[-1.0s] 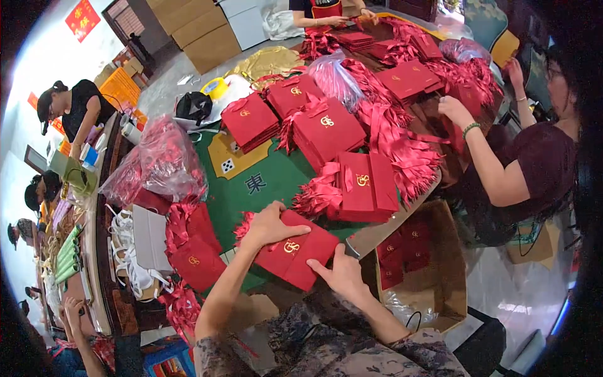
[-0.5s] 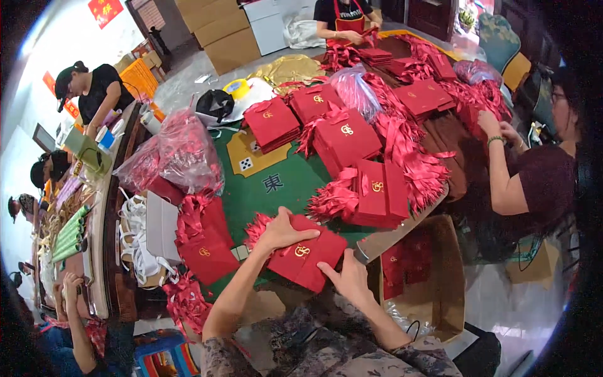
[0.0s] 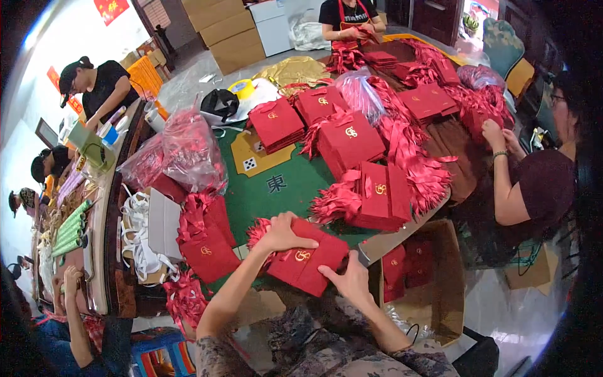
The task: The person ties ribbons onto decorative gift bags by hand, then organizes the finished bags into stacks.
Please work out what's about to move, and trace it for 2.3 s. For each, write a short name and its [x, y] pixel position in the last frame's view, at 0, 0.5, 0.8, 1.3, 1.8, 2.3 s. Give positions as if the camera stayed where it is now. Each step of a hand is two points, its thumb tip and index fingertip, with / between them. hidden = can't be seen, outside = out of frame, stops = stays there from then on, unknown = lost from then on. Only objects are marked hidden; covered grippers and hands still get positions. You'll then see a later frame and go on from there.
stack of red gift bags with ribbons: [306, 257] [290, 276] [294, 281] stops
left hand: [314, 248]/[289, 214] [292, 291]/[263, 256] [294, 306]/[259, 251] [299, 301]/[261, 253] [300, 302]/[256, 254] [300, 306]/[255, 254]
right hand: [320, 269]/[346, 254] [305, 293]/[310, 260] [310, 300]/[318, 257] [315, 298]/[319, 254] [311, 303]/[326, 246] [311, 305]/[335, 248]

